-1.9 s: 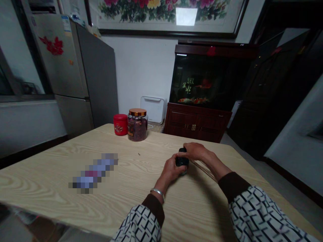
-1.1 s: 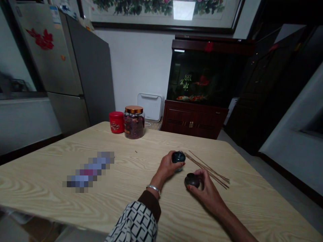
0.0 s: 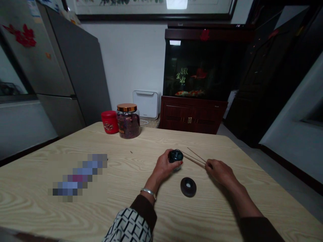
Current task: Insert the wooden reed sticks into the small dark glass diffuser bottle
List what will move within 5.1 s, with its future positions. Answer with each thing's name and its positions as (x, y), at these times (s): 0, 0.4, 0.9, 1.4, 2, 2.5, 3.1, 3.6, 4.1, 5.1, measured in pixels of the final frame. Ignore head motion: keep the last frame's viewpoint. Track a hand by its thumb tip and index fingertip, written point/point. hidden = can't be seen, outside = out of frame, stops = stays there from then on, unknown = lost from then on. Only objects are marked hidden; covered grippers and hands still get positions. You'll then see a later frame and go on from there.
wooden reed stick: (208, 165) (210, 130) (195, 125) (184, 133) stops
wooden reed stick: hidden hidden hidden hidden (208, 163) (218, 130) (204, 130) (185, 135) stops
wooden reed stick: hidden hidden hidden hidden hidden hidden hidden hidden (205, 164) (211, 133)
right hand: (209, 167)/(208, 170) (203, 139)/(204, 141) (186, 137)/(189, 139) (188, 146)/(188, 147) (208, 160)/(207, 162) (213, 134)/(214, 135) (195, 137)/(196, 137) (185, 145)/(186, 147) (204, 161)/(203, 164) (199, 138)/(200, 138)

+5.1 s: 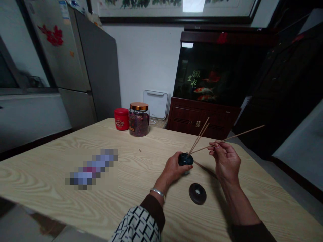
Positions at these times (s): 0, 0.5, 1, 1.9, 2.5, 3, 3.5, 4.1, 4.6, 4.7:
wooden reed stick: (228, 139) (211, 139) (202, 138) stops
wooden reed stick: hidden hidden hidden (230, 149) (229, 142) (206, 139) stops
wooden reed stick: hidden hidden hidden hidden hidden hidden hidden (213, 176) (227, 146) (226, 144)
right hand: (215, 144)/(215, 144) (201, 148)/(201, 147) (210, 163)/(210, 165) (225, 153)/(225, 151) (214, 147)/(216, 146) (203, 148)/(201, 148) (209, 172)/(209, 174) (209, 171)/(209, 173) (225, 147)/(226, 146) (220, 146)/(221, 146)

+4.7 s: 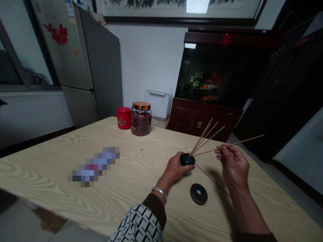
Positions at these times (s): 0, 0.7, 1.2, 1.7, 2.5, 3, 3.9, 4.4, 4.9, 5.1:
small dark glass diffuser bottle: (187, 161) (187, 162) (187, 161) (188, 162) (187, 161) (187, 161) (187, 162) (187, 162) (187, 147) (188, 147)
wooden reed stick: (229, 145) (225, 141) (204, 141) (204, 141) (204, 141) hidden hidden hidden hidden hidden
wooden reed stick: (215, 183) (215, 183) hidden hidden (233, 143) (231, 139) (205, 138) hidden hidden hidden
bunch of wooden reed sticks: hidden hidden hidden hidden hidden hidden hidden (200, 137) (200, 126) (201, 126)
left hand: (194, 168)/(187, 155) (194, 168)/(187, 155) (194, 168)/(187, 156) (194, 168)/(187, 156) (194, 168)/(187, 155) (194, 168)/(187, 155) (193, 168)/(187, 156) (188, 172)/(183, 151) (179, 163)/(180, 157) (179, 162)/(181, 157)
right hand: (223, 147)/(224, 147) (215, 145)/(216, 144) (199, 150)/(197, 152) unknown

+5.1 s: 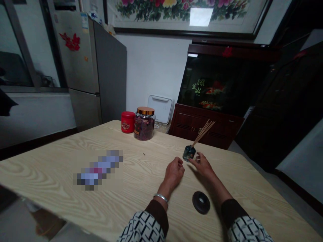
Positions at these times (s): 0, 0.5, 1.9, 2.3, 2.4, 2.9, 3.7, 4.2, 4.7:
small dark glass diffuser bottle: (189, 154) (189, 154) (190, 155) (189, 163) (188, 168) (187, 170) stops
round dark bottle cap: (201, 202) (201, 202) (201, 202) (201, 202) (201, 202) (201, 202) (202, 199) (190, 157) (190, 160)
bunch of wooden reed sticks: (202, 133) (202, 133) (202, 134) (202, 140) (204, 144) (217, 141) (223, 189) stops
left hand: (181, 169)/(183, 164) (217, 166)/(204, 124) (183, 166)/(182, 164) (187, 171)/(180, 156) (191, 175)/(184, 157) (193, 178)/(187, 163) stops
right hand: (190, 159)/(195, 154) (257, 164)/(248, 126) (190, 155)/(195, 147) (188, 160)/(189, 154) (189, 160)/(188, 155) (221, 153)/(224, 161) (203, 210)/(196, 188) (189, 158)/(196, 154) (186, 163)/(191, 156)

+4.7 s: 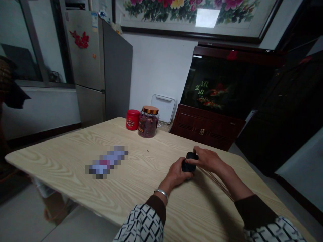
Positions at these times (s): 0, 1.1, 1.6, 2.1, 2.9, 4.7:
right hand: (188, 160)/(193, 154) (195, 157)/(193, 145) (191, 162)/(189, 155) (194, 161)/(196, 151) (309, 117)/(275, 155) (189, 159)/(193, 154)

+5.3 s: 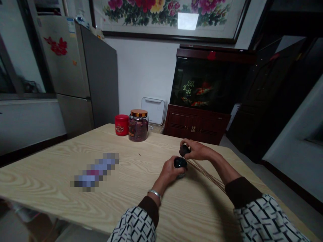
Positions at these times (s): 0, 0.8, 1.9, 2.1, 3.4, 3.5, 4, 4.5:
round dark bottle cap: (185, 150) (191, 186) stops
wooden reed stick: hidden hidden (207, 138) (206, 137) (196, 143) stops
wooden reed stick: hidden hidden hidden hidden hidden hidden (207, 172) (207, 162)
right hand: (186, 157)/(182, 147) (208, 172)/(209, 173) (201, 143)/(203, 142) (199, 143)/(201, 141) (205, 165)/(208, 166) (206, 171)/(207, 172) (206, 170)/(207, 173) unknown

